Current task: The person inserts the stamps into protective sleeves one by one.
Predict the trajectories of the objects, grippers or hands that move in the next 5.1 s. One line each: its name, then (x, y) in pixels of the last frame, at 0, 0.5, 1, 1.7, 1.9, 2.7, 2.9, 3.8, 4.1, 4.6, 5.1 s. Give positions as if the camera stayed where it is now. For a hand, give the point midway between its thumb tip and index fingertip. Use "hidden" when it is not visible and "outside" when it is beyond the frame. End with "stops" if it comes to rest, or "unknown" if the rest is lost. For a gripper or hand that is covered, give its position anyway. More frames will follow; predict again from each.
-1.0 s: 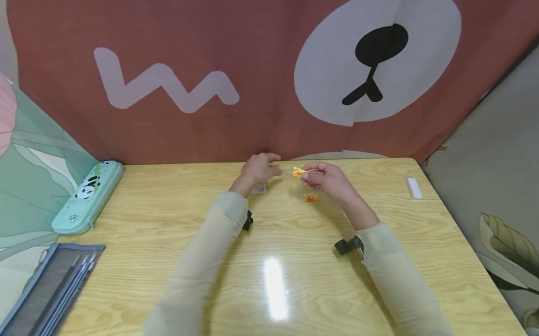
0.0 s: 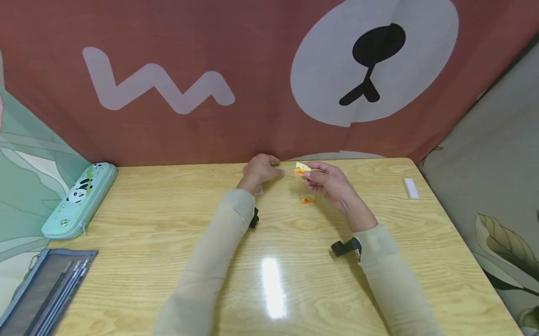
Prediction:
orange and yellow stamp: (302, 169) (301, 170) (303, 170) (301, 173) (300, 175) (291, 182) stops
clear plastic stamp sleeve: hidden (285, 174) (282, 171) (272, 174) (272, 178) (277, 185) (276, 184) (275, 180) stops
left hand: (284, 167) (285, 175) (282, 170) (272, 173) (271, 177) (278, 183) (277, 182) (275, 178) stops
right hand: (307, 169) (306, 170) (308, 170) (307, 172) (306, 174) (296, 181) stops

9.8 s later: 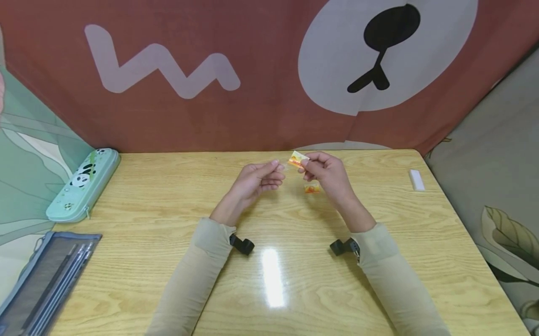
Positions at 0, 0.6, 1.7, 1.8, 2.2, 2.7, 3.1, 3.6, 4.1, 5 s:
orange and yellow stamp: (298, 161) (297, 163) (294, 170) (294, 169) (293, 169) (293, 171) (291, 172) (289, 171) stops
left hand: (283, 166) (283, 165) (284, 166) (284, 167) (287, 168) (289, 170) stops

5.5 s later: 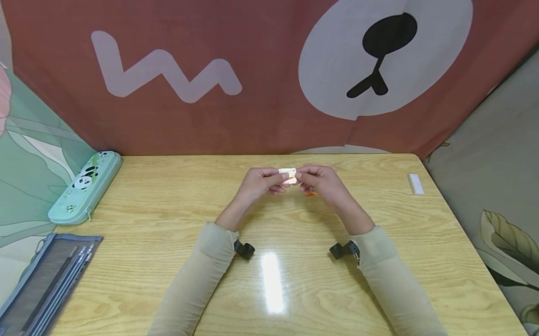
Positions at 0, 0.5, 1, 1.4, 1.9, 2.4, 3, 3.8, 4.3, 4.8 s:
right hand: (297, 174) (300, 171) (300, 170) (299, 172) (299, 174) (297, 175) (297, 175) (326, 165) (326, 173) (324, 177)

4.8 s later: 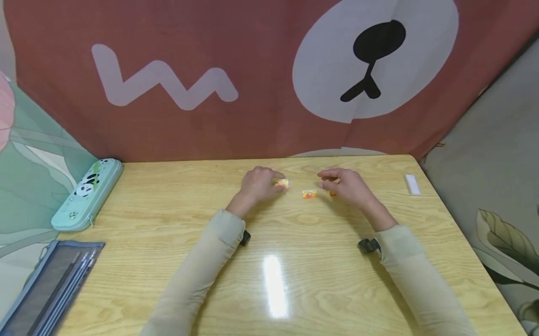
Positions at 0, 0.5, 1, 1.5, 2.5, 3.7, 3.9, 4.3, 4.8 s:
orange and yellow stamp: (309, 194) (309, 194) (309, 194) (309, 194) (311, 195) (313, 186) (316, 180) (311, 172) (299, 173)
clear plastic stamp sleeve: hidden hidden hidden hidden hidden (307, 171) (300, 166) (286, 165) (278, 168)
left hand: (288, 184) (286, 187) (295, 173) (308, 167) (314, 168) (305, 174) (302, 170) (289, 167) (278, 171)
right hand: (321, 180) (319, 181) (318, 186) (318, 187) (317, 193) (320, 187) (323, 182) (315, 175) (304, 176)

